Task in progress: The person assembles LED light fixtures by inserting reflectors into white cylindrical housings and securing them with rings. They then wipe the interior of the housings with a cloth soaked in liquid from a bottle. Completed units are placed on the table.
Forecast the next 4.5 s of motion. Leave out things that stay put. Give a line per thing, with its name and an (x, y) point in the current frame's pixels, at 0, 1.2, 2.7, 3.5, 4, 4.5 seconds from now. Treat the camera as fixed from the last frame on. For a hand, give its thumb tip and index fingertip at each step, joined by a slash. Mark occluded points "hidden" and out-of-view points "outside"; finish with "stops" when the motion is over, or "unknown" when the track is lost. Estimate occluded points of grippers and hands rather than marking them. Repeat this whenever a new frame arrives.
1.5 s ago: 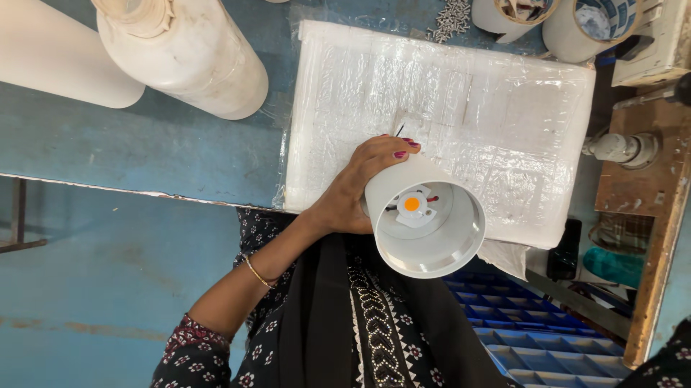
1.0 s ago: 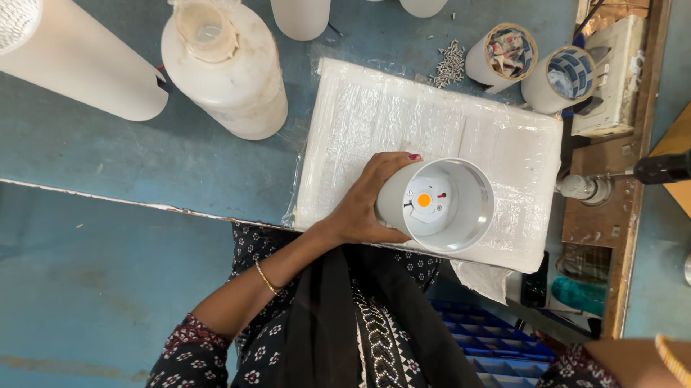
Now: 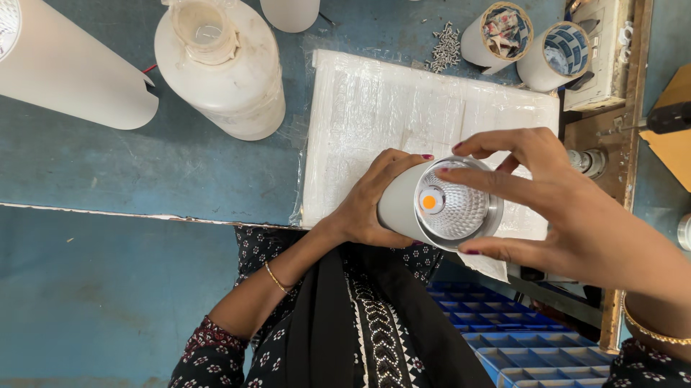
white cylindrical housing: (430, 203) (424, 203) (433, 209) (355, 193) (352, 188) (398, 206)
faceted silver reflector: (451, 202) (446, 205) (447, 208) (355, 191) (351, 185) (400, 205)
white retaining ring: hidden hidden hidden outside outside (542, 226)
left hand: (411, 245)/(426, 160) (411, 244)/(421, 160) (409, 244)/(421, 166) (373, 239)/(392, 207) (364, 233)/(377, 202) (390, 246)/(389, 173)
right hand: (470, 263)/(440, 184) (467, 245)/(448, 196) (463, 249)/(461, 206) outside outside (611, 220)/(622, 201)

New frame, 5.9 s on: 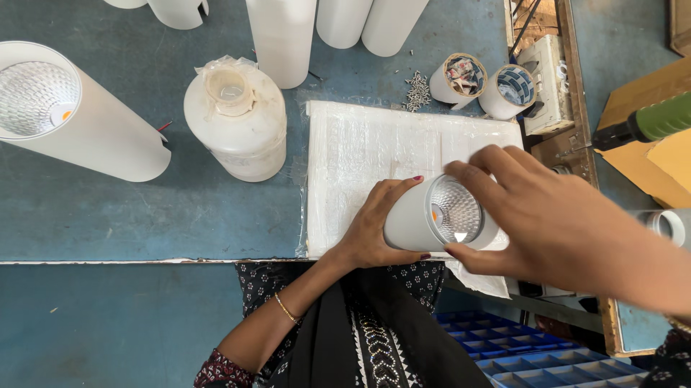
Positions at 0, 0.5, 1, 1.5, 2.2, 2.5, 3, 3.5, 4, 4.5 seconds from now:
white cylindrical housing: (432, 216) (431, 215) (430, 215) (429, 214) (428, 215) (425, 215) (428, 217) (430, 212) (429, 216) (453, 218)
faceted silver reflector: (456, 210) (455, 212) (453, 212) (450, 210) (449, 212) (450, 210) (449, 215) (445, 209) (435, 213) (455, 218)
white retaining ring: (461, 210) (462, 212) (456, 213) (455, 212) (453, 216) (454, 211) (453, 217) (452, 210) (443, 214) (461, 214)
left hand: (425, 262)/(418, 179) (421, 260)/(417, 182) (419, 261)/(415, 181) (421, 260)/(414, 180) (420, 260)/(413, 181) (419, 261)/(413, 182) (418, 263)/(413, 183) (419, 259)/(413, 179) (424, 264)/(402, 180) (451, 178)/(471, 180)
right hand: (451, 250)/(452, 161) (486, 253)/(417, 195) (472, 262)/(419, 200) (474, 249)/(424, 185) (471, 257)/(409, 215) (454, 241)/(483, 188) (481, 233)/(414, 208) (472, 261)/(419, 201) (478, 214)/(455, 178) (459, 261)/(467, 176)

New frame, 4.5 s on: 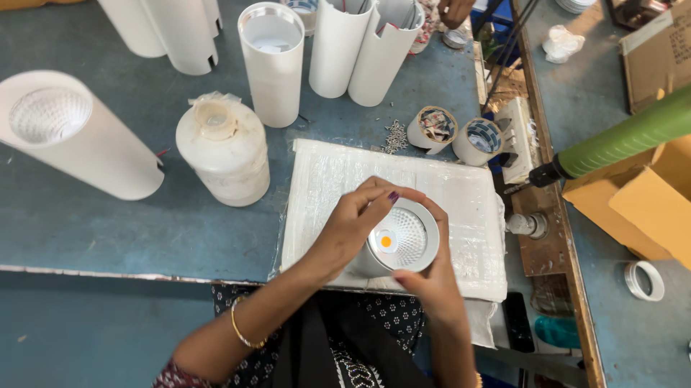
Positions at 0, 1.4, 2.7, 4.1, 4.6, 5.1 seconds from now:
white cylindrical housing: (396, 237) (397, 191) (399, 219) (409, 220) (400, 220) (401, 223)
faceted silver reflector: (398, 237) (416, 179) (405, 216) (422, 213) (411, 214) (412, 220)
white retaining ring: (404, 234) (419, 174) (408, 213) (426, 209) (415, 212) (416, 218)
left hand: (392, 198)/(414, 203) (442, 165)/(417, 150) (449, 215)/(427, 185) (464, 181)/(434, 176) (451, 186)/(420, 183) (429, 182)/(430, 194)
right hand: (396, 275)/(414, 202) (399, 201)/(434, 144) (393, 256)/(422, 166) (413, 249)/(439, 169) (406, 249)/(422, 170) (446, 230)/(432, 171)

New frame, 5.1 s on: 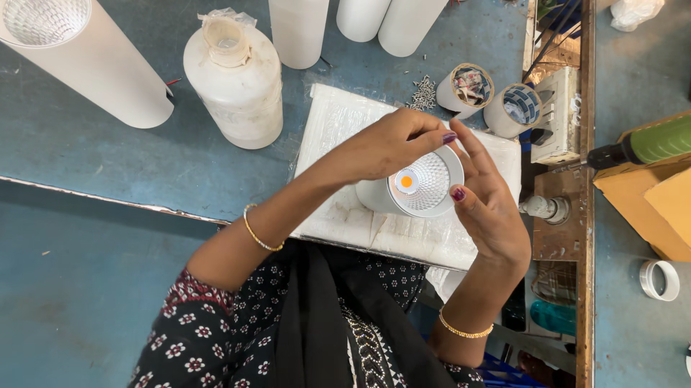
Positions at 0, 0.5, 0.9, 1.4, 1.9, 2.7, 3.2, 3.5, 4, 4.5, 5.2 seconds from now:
white retaining ring: (425, 179) (427, 171) stops
left hand: (446, 140)/(445, 156) (448, 132)/(452, 144) (457, 164)/(425, 145) (456, 149)/(442, 149) (432, 129)/(447, 139) (457, 157)/(447, 152) (442, 134)/(431, 150) (446, 143)/(445, 147) (454, 150)/(436, 144) (427, 132)/(423, 141) (413, 148)/(425, 133)
right hand: (455, 193)/(451, 129) (432, 202)/(450, 132) (414, 211)/(450, 129) (427, 206)/(445, 123) (449, 186)/(461, 124) (422, 205)/(459, 123) (430, 193)/(467, 118) (413, 187)/(465, 124) (412, 196)/(470, 125) (442, 191)/(467, 120) (446, 185)/(449, 128)

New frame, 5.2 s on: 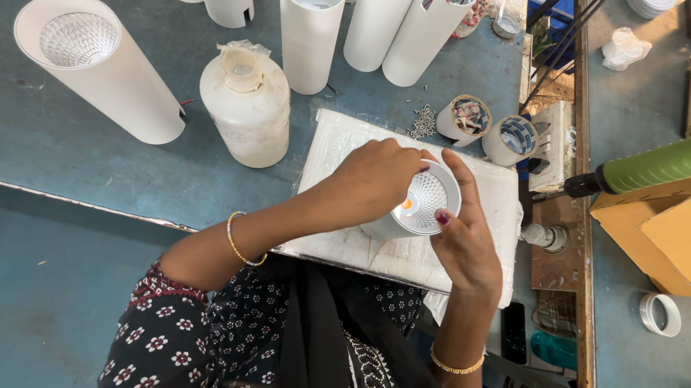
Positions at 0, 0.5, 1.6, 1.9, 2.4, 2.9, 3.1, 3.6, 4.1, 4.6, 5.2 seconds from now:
white cylindrical housing: (413, 203) (415, 207) (432, 210) (431, 206) (426, 209) (427, 214) (426, 220) (433, 213) (368, 192) (154, 150) (118, 142)
faceted silver reflector: (421, 200) (424, 202) (434, 208) (433, 202) (431, 203) (434, 203) (436, 202) (441, 213) (351, 200) (90, 146) (87, 118)
white retaining ring: (425, 197) (428, 201) (440, 206) (437, 202) (436, 202) (439, 202) (441, 200) (445, 210) (351, 200) (84, 145) (77, 114)
white cylindrical housing: (310, 42) (310, 42) (310, 42) (310, 42) (310, 42) (310, 42) (310, 42) (310, 42) (310, 42) (271, 3) (382, 186)
left hand: (412, 177)/(424, 163) (395, 212)/(389, 169) (443, 172)/(410, 179) (414, 209)/(401, 159) (439, 165)/(402, 177) (408, 208)/(394, 183) (408, 205)/(402, 184) (439, 184)/(416, 191) (360, 251)/(306, 161) (162, 162)/outside (148, 147)/(13, 136)
right hand: (443, 215)/(447, 160) (464, 198)/(450, 230) (449, 212)/(449, 190) (470, 188)/(470, 221) (466, 206)/(455, 177) (461, 181)/(470, 213) (471, 196)/(462, 183) (472, 220)/(465, 201) (415, 181)/(384, 160) (289, 30)/(314, 8) (402, 236)/(421, 215)

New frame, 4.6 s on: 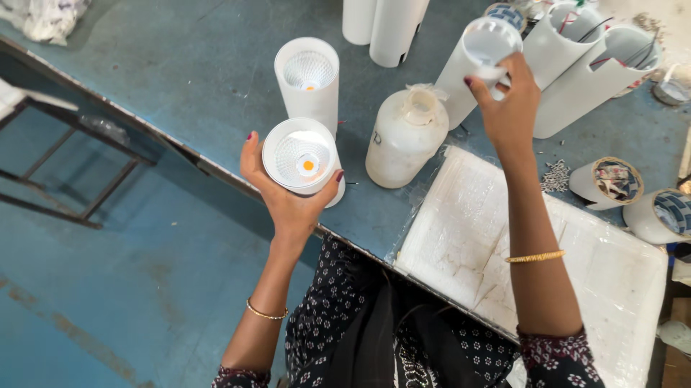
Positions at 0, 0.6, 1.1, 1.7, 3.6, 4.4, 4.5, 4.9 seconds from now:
white cylindrical housing: (306, 162) (281, 151) (279, 160) stops
faceted silver reflector: (300, 156) (299, 135) stops
white retaining ring: (299, 155) (296, 131) stops
white cylindrical housing: (477, 67) (557, 251) (586, 294) (497, 262) (499, 250) (555, 258) stops
faceted silver reflector: hidden hidden hidden hidden hidden (586, 252) (578, 251) (579, 266)
left hand: (343, 178)/(250, 138) (328, 163)/(262, 141) (526, 324)/(545, 232) (488, 307)/(498, 243) (489, 298)/(495, 256) (520, 305)/(538, 230) stops
right hand: (463, 84)/(493, 68) (551, 299)/(581, 284) (582, 352)/(603, 323) outside outside (580, 289)/(583, 249) (578, 292)/(579, 260) (601, 313)/(596, 274)

